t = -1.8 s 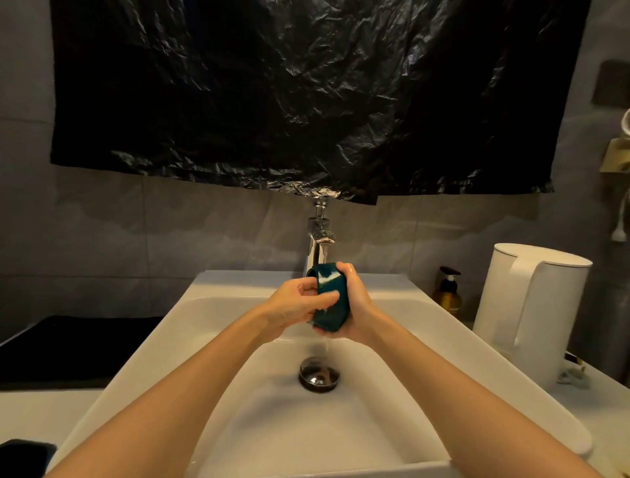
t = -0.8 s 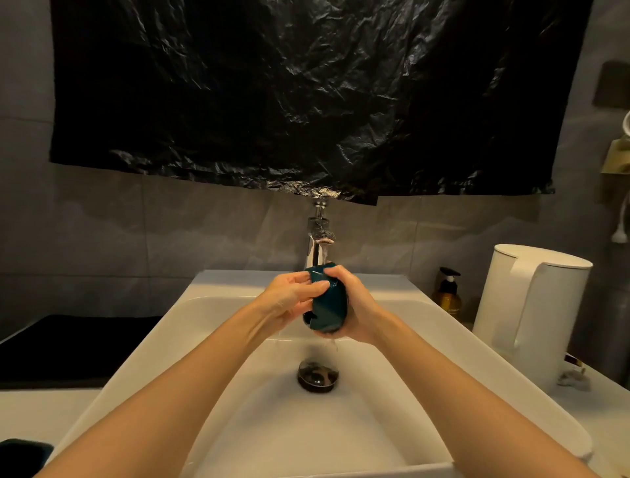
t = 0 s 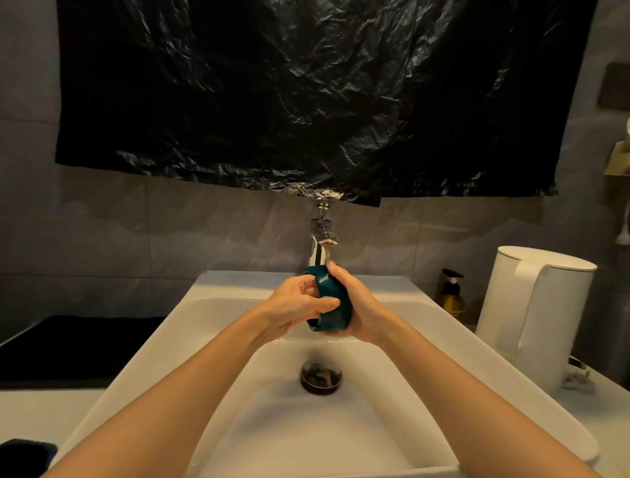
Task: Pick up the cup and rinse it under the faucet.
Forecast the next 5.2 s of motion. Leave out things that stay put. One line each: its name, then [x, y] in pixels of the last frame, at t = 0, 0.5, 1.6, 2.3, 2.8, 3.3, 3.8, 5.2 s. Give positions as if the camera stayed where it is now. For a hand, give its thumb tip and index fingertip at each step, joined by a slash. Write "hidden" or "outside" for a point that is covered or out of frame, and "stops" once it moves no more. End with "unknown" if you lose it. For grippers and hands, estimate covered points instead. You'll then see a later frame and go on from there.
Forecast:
left hand: [339, 304]/[339, 287] [323, 261]/[331, 274] [336, 297]/[334, 284] [339, 280]/[343, 282] [328, 275]/[334, 280] [335, 293]/[336, 286] [338, 293]/[338, 279] [333, 280]/[335, 276]
right hand: [325, 265]/[313, 281] [329, 258]/[317, 263] [323, 269]/[319, 265] [335, 260]/[315, 284] [337, 265]/[324, 274] [316, 271]/[318, 267] [332, 261]/[321, 261] [330, 268]/[317, 287]

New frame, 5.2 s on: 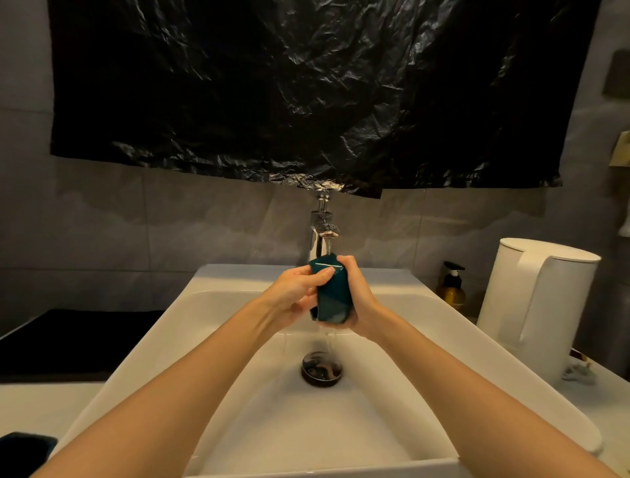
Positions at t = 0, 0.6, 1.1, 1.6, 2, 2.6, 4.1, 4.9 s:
left hand: [334, 272]/[336, 268] [334, 287]/[333, 268] [338, 291]/[336, 270] [336, 271]/[340, 270] [330, 265]/[334, 280] [333, 264]/[339, 278] [344, 281]/[350, 272] [337, 295]/[344, 283]
right hand: [331, 260]/[318, 279] [316, 262]/[320, 251] [335, 254]/[313, 275] [335, 253]/[326, 260] [332, 257]/[330, 249] [335, 253]/[333, 241] [330, 261]/[327, 264] [332, 263]/[319, 271]

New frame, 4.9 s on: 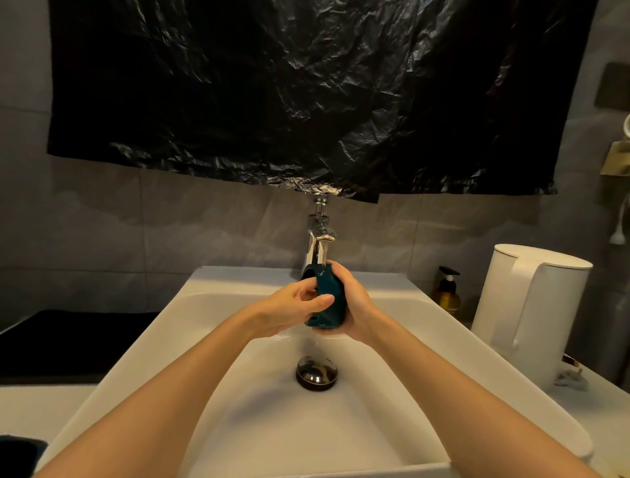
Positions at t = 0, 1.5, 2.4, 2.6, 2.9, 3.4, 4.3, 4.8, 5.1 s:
teal faceted ceramic cup: [325, 297] [311, 287] [309, 298] [305, 302] [307, 303] [318, 300] [296, 284] [301, 293] [304, 289]
left hand: [333, 299]/[340, 287] [297, 254]/[312, 265] [301, 253]/[309, 275] [304, 255]/[307, 278] [306, 259]/[311, 280] [326, 291]/[320, 285] [297, 270]/[299, 278] [301, 277]/[301, 288] [300, 273]/[302, 282]
right hand: [328, 267]/[315, 274] [313, 261]/[319, 252] [312, 262]/[312, 273] [313, 272]/[306, 288] [314, 266]/[304, 284] [329, 269]/[316, 279] [314, 260]/[303, 257] [317, 267]/[305, 269] [306, 274]/[301, 268]

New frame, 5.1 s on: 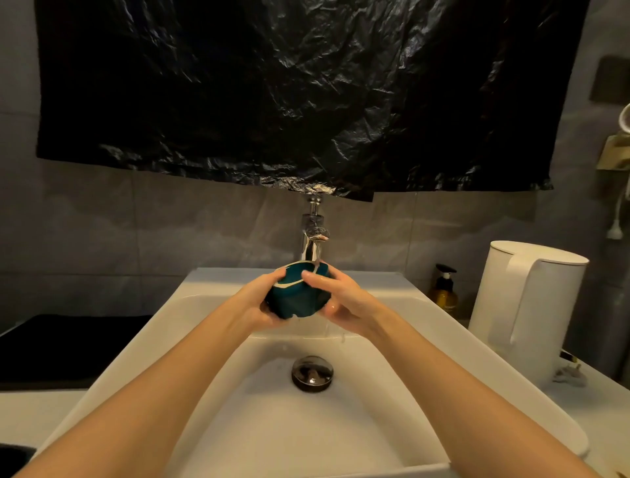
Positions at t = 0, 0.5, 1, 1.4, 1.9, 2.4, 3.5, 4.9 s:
teal faceted ceramic cup: [298, 290] [304, 291] [331, 291] [322, 293] [319, 295] [322, 299] [323, 286] [298, 299]
left hand: [295, 273]/[297, 283] [302, 278]/[304, 286] [327, 275]/[326, 265] [302, 269]/[317, 285] [304, 260]/[320, 274] [308, 265]/[320, 277] [305, 291]/[311, 289] [290, 277]/[297, 272]
right hand: [300, 274]/[295, 268] [300, 278]/[304, 270] [341, 275]/[331, 283] [330, 268]/[318, 275] [313, 267]/[327, 272] [309, 272]/[326, 278] [312, 290]/[330, 267] [313, 321]/[307, 311]

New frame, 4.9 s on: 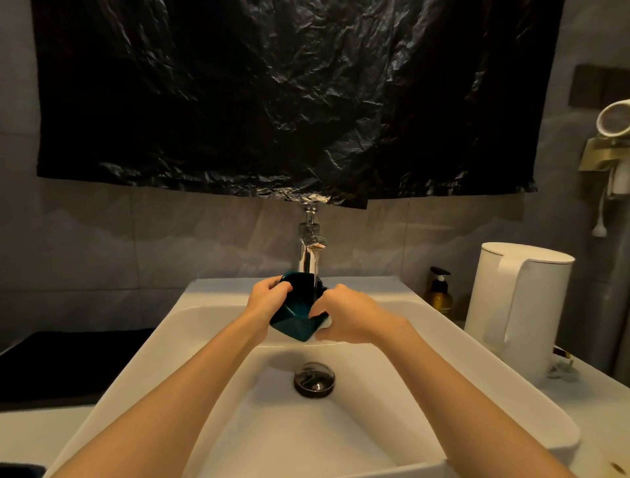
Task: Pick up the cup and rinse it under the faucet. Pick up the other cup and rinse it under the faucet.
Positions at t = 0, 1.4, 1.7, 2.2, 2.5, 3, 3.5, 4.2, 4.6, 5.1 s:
teal faceted ceramic cup: [298, 306] [317, 319] [338, 314] [346, 280] [344, 283] [319, 322] [134, 332] outside outside outside
left hand: [289, 285]/[295, 280] [313, 291]/[318, 276] [331, 299]/[338, 265] [333, 300]/[338, 258] [331, 306]/[336, 260] [302, 289]/[312, 278] [136, 293]/[153, 292] outside outside outside
right hand: [314, 328]/[307, 318] [326, 317]/[328, 321] [343, 306]/[337, 301] [356, 276]/[358, 254] [355, 280]/[356, 256] [329, 297]/[327, 303] [158, 351]/[157, 326] outside outside outside

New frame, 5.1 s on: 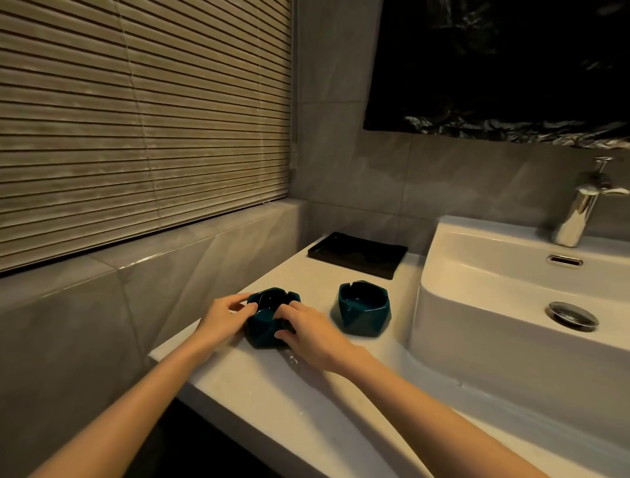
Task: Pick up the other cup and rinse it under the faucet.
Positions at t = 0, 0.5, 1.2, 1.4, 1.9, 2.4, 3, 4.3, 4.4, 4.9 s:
teal faceted ceramic cup: [270, 317] [287, 321] [287, 321] [287, 321] [287, 321] hidden hidden hidden hidden hidden
teal faceted ceramic cup: [363, 307] [361, 307] [360, 265] [390, 245] [529, 251] [604, 251] [605, 257] [586, 241] stops
chrome faucet handle: [603, 160] [603, 160] [603, 160] [603, 160] [603, 160] [603, 160] [603, 160] [613, 146] [613, 145] [627, 144]
left hand: [254, 305]/[259, 294] [298, 279]/[301, 264] [355, 249]/[357, 249] [379, 233]/[378, 229] [517, 244]/[517, 217] [579, 277]/outside [603, 262]/[596, 224] [575, 238]/[560, 223] [576, 239]/[561, 225] [575, 244]/[562, 223]
right hand: [278, 327]/[275, 316] [352, 320]/[354, 301] [365, 275]/[359, 259] [408, 252]/[387, 244] [555, 253]/[544, 256] [628, 270]/[615, 233] outside/[626, 240] [625, 157]/[601, 143] [627, 159]/[602, 140] outside

